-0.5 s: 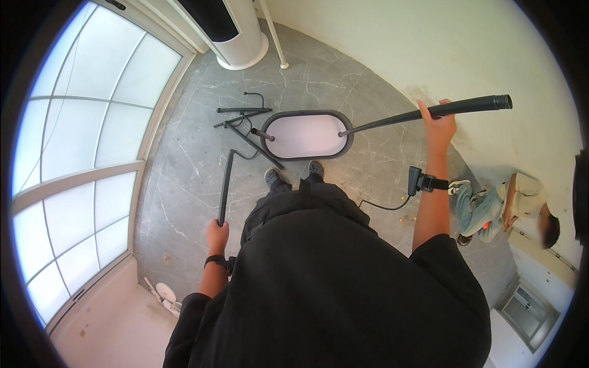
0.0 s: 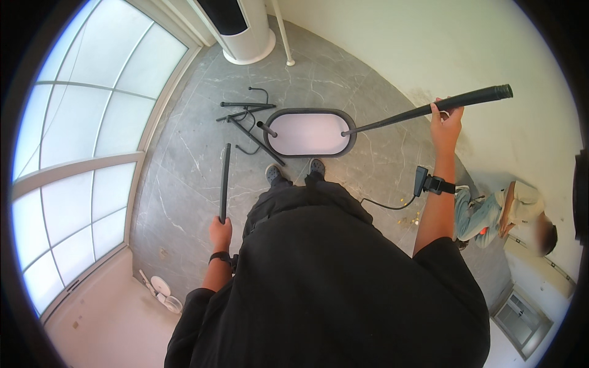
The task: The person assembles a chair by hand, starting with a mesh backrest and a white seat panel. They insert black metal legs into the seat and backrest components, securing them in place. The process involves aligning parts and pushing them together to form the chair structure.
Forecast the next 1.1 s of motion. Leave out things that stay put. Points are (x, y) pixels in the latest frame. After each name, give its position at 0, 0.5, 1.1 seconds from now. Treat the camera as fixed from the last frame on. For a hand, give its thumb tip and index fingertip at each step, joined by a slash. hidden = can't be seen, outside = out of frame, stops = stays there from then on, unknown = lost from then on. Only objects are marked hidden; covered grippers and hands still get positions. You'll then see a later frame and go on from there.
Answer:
short black metal tube: (225, 184) (231, 182) (170, 179)
left hand: (227, 218)/(222, 219) (229, 214)/(223, 217) (237, 153)/(236, 155)
right hand: (435, 104)/(448, 96) (421, 116)/(428, 116) (216, 156)/(197, 137)

